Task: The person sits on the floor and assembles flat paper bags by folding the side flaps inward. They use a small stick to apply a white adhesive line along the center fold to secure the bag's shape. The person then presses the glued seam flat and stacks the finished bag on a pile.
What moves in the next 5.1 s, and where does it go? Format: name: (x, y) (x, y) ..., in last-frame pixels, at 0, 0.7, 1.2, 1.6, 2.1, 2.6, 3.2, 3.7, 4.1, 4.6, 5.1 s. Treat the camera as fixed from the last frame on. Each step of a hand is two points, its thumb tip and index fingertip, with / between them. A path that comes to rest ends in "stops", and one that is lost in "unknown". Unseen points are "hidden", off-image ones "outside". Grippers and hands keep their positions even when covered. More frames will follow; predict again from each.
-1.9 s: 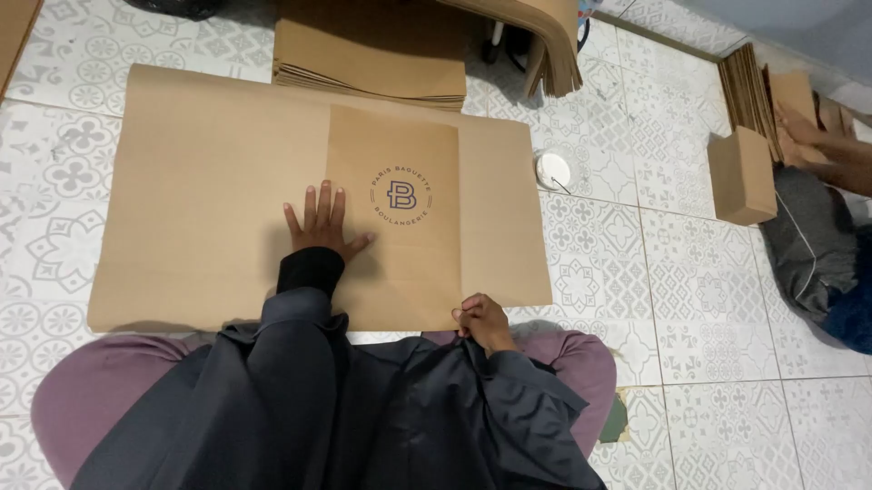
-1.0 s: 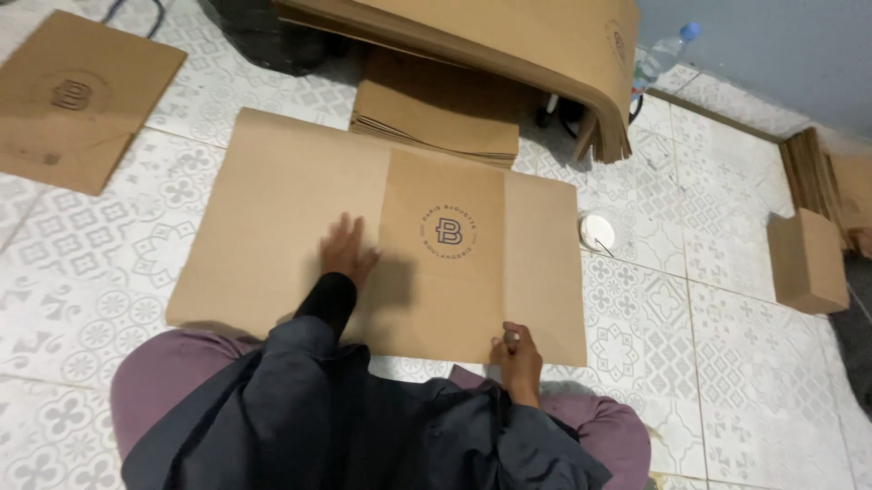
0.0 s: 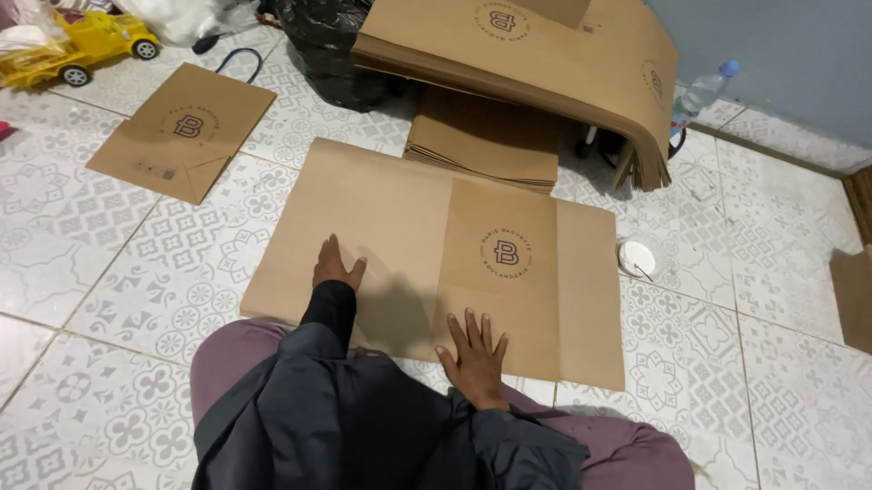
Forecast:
left hand: (363, 260)/(331, 235) (341, 246)/(329, 241) (337, 246)/(327, 245) (326, 243)/(322, 247) (346, 256)/(370, 270) (341, 214)/(371, 215) (356, 216)/(375, 215) (398, 214)/(407, 212) (401, 225)/(407, 213) (433, 256)/(429, 229) (447, 229)/(437, 198)
right hand: (440, 347)/(451, 316) (444, 343)/(456, 312) (442, 343)/(456, 313) (442, 341)/(456, 312) (442, 341)/(455, 313) (445, 339)/(457, 311) (426, 304)/(432, 279) (404, 298)/(405, 270) (405, 293)/(408, 271) (470, 231)/(467, 233) (462, 252)/(472, 234)

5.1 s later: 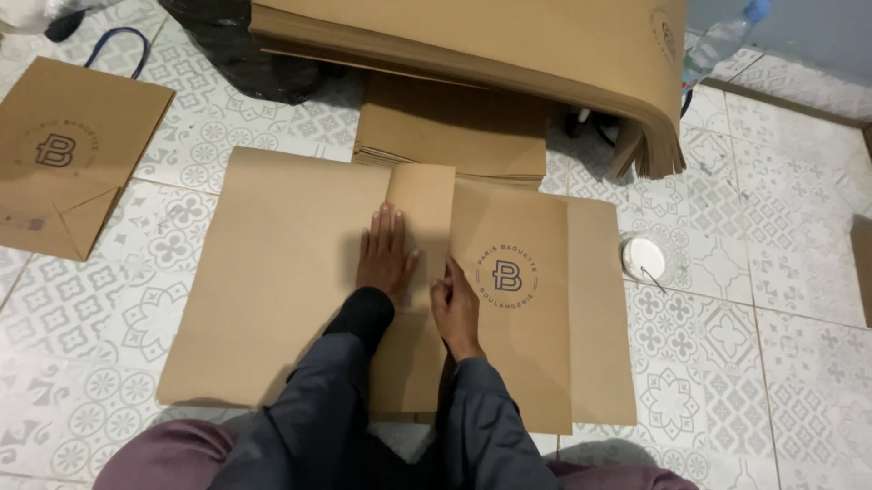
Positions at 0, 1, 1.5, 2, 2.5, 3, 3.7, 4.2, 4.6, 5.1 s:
left hand: (417, 251)/(401, 212) (430, 230)/(414, 198) (434, 229)/(413, 199) (442, 234)/(417, 189) (434, 244)/(415, 204) (423, 277)/(405, 234) (430, 294)/(403, 236) (426, 309)/(411, 240) (427, 315)/(411, 238) (428, 331)/(407, 259)
right hand: (437, 283)/(448, 258) (435, 284)/(444, 262) (435, 284)/(444, 262) (434, 283)/(444, 262) (434, 285)/(444, 264) (436, 286)/(449, 260) (425, 361)/(437, 334) (421, 374)/(434, 358) (422, 375)/(437, 363) (419, 388)/(443, 368)

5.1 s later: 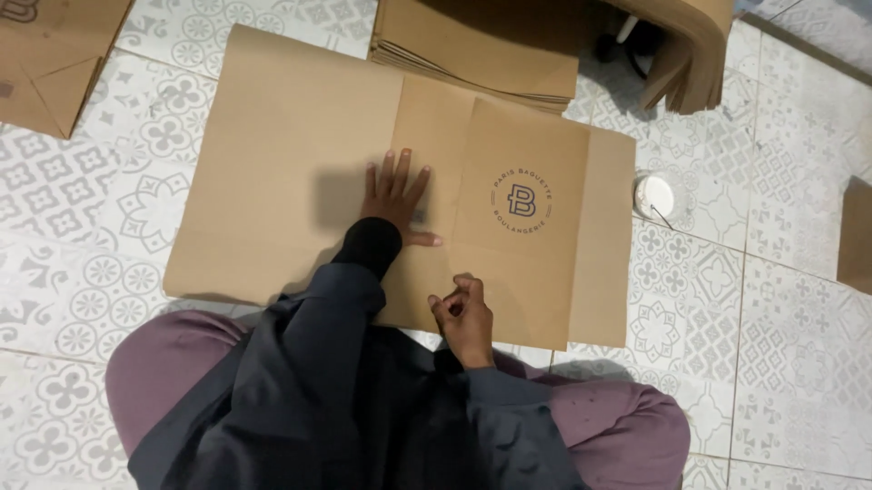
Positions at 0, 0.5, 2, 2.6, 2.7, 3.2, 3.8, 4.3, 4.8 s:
left hand: (442, 246)/(426, 171) (443, 246)/(428, 169) (446, 242)/(434, 183) (442, 239)/(427, 192) (442, 239)/(426, 193) (442, 239)/(425, 191) (416, 260)/(400, 215) (375, 307)/(371, 265) (373, 337)/(381, 340)
right hand: (432, 299)/(455, 282) (430, 306)/(455, 287) (436, 339)/(431, 321) (432, 344)/(431, 321) (431, 338)/(432, 318) (427, 316)/(439, 279) stops

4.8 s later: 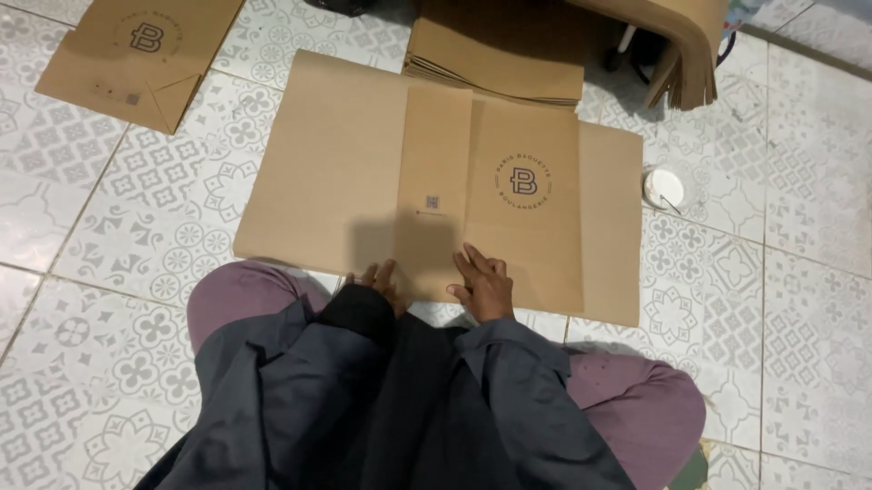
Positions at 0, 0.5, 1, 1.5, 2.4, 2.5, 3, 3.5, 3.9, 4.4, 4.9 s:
left hand: (399, 304)/(405, 299) (394, 286)/(395, 268) (391, 291)/(401, 236) (449, 221)/(430, 182) (456, 220)/(438, 187) (457, 220)/(440, 187) (459, 221)/(440, 187) (454, 232)/(438, 188) (454, 233)/(450, 173) (451, 223)/(450, 172) (471, 166)/(461, 129)
right hand: (448, 287)/(457, 255) (448, 290)/(457, 255) (446, 293)/(456, 260) (467, 254)/(467, 232) (480, 213)/(489, 189) (480, 212)/(489, 189) (477, 213)/(487, 190) (477, 213)/(486, 189) (478, 212)/(487, 188) (470, 219)/(458, 199) (469, 222)/(456, 200)

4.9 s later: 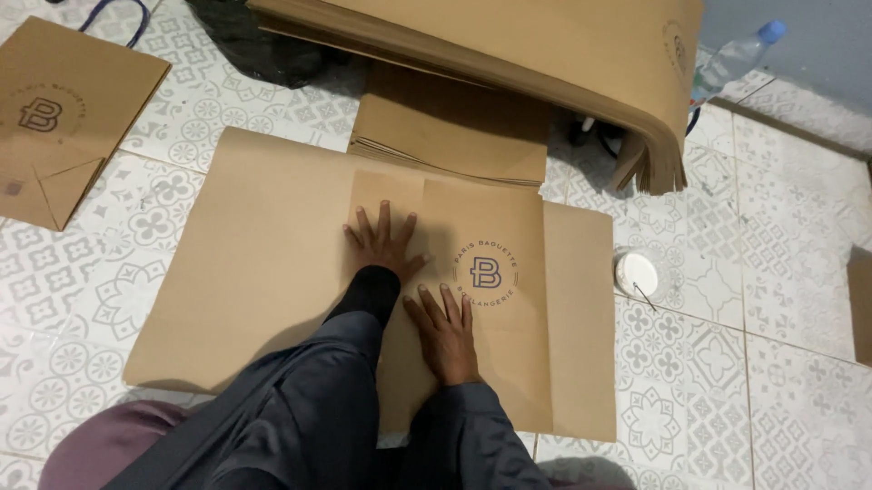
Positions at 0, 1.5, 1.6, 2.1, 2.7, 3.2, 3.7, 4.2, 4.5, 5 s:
left hand: (422, 258)/(412, 216) (429, 231)/(414, 195) (432, 226)/(417, 189) (431, 263)/(428, 228) (429, 264)/(428, 231) (443, 269)/(429, 231) (444, 269)/(428, 233) (438, 269)/(426, 226) (429, 324)/(424, 266) (337, 326)/(363, 277)
right hand: (421, 324)/(405, 300) (417, 323)/(405, 302) (417, 324)/(406, 302) (424, 321)/(408, 300) (501, 280)/(528, 260) (517, 359)/(526, 321) (538, 442)/(535, 417) (647, 305)/(656, 307) (661, 298)/(658, 297) (665, 302)/(652, 300)

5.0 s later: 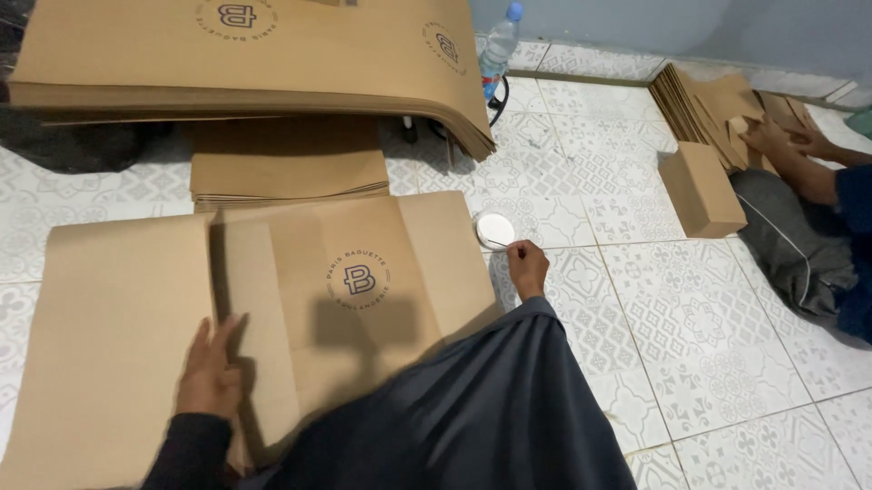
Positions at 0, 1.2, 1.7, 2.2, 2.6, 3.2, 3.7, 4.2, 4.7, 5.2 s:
brown paper bag sheet with logo: (322, 308) (295, 326) (303, 319) (310, 316) (311, 311) (311, 314) (306, 313) (315, 315) stops
small thin glue stick: (500, 245) (512, 237) (374, 230) (276, 228) (270, 227) (269, 232) (267, 223) (275, 237) (274, 244) (275, 236)
left hand: (222, 375)/(230, 321) (213, 404)/(172, 375) (313, 419)/(288, 374) (306, 411)/(297, 380) (299, 403)/(296, 379) (300, 404)/(297, 378) (302, 401)/(302, 384) (312, 409)/(305, 379) stops
right hand: (515, 248)/(507, 251) (524, 247)/(524, 246) (410, 225)/(412, 217) (305, 226)/(301, 228) (298, 222)/(293, 224) (297, 225)/(293, 228) (296, 217)/(290, 221) (300, 228)/(297, 233) (298, 234)/(296, 239) (302, 229)/(297, 232)

